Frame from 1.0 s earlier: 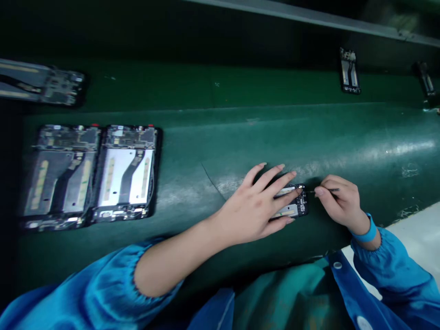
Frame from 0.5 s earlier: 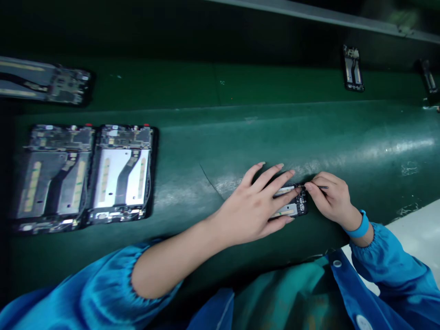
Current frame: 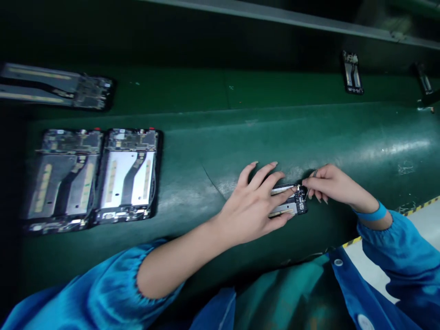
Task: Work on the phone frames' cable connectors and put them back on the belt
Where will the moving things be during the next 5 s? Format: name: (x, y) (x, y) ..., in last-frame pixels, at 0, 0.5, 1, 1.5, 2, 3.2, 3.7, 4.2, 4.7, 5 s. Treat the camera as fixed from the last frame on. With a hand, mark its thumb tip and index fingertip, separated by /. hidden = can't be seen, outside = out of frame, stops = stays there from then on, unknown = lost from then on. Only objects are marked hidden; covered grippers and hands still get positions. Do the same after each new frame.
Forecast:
open phone frame with black flex cable: (276, 203) (276, 203) (276, 203) (276, 203) (276, 203) (276, 203) (287, 214) (314, 205) (317, 208) (322, 208)
left hand: (222, 213)/(224, 192) (199, 194)/(200, 188) (185, 192)/(186, 198) (183, 190)/(184, 198) (195, 186)/(199, 195) (215, 180)/(218, 188) (214, 188)/(211, 187) (225, 177)/(223, 180) stops
right hand: (231, 183)/(239, 198) (230, 190)/(236, 203) (228, 192)/(236, 203) (228, 192)/(235, 202) (228, 191)/(234, 202) (228, 191)/(231, 203) (236, 173)/(232, 183) (231, 173)/(229, 182) (234, 174)/(238, 185) (233, 172)/(237, 183)

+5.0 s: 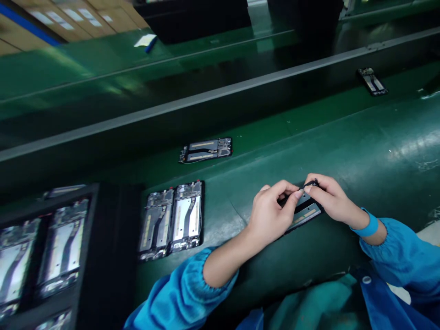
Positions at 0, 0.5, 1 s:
open phone frame with black flex cable: (294, 211) (314, 218) (305, 211)

